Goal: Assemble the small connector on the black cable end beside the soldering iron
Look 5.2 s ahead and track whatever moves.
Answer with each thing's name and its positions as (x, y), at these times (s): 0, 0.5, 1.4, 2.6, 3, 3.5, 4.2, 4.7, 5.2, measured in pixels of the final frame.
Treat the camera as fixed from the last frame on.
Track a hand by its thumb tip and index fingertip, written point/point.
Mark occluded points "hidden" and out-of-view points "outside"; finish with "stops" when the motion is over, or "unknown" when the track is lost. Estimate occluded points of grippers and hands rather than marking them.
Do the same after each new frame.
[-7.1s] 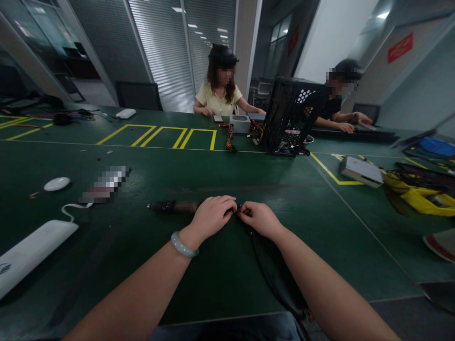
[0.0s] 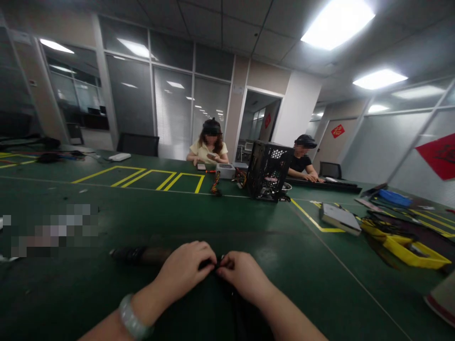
left hand: (212, 264)/(215, 265) (214, 260)/(215, 256) (210, 260)/(214, 254) (212, 262)/(216, 255) (214, 262)/(217, 248) (213, 262)/(215, 252) (212, 262)/(217, 251) (213, 262)/(214, 254) (212, 261)/(215, 259)
right hand: (223, 271)/(221, 269) (221, 258)/(223, 262) (221, 263)/(224, 267) (223, 264)/(223, 265) (223, 260)/(224, 260) (223, 259)/(224, 261) (222, 262)/(223, 262) (222, 262)/(222, 262) (221, 263)/(220, 264)

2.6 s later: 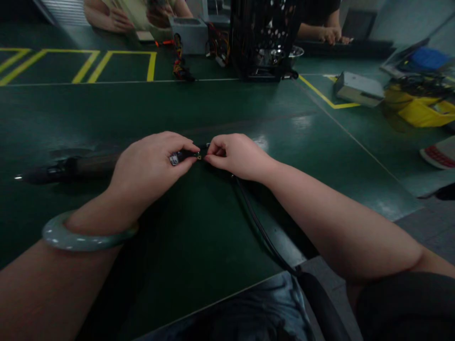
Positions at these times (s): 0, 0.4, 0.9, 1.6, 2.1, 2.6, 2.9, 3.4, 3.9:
left hand: (193, 159)/(197, 151) (194, 158)/(196, 141) (193, 158)/(194, 148) (192, 158)/(197, 144) (194, 159)/(194, 149) (191, 157)/(195, 155) (190, 155)/(190, 151) (187, 156)/(192, 153) (188, 156)/(193, 155)
right hand: (209, 158)/(211, 160) (209, 154)/(211, 155) (208, 153)/(212, 156) (207, 156)/(210, 157) (207, 156)/(208, 156) (205, 157)/(205, 159) (204, 158)/(205, 159) (203, 155)/(203, 158) (199, 158)/(201, 159)

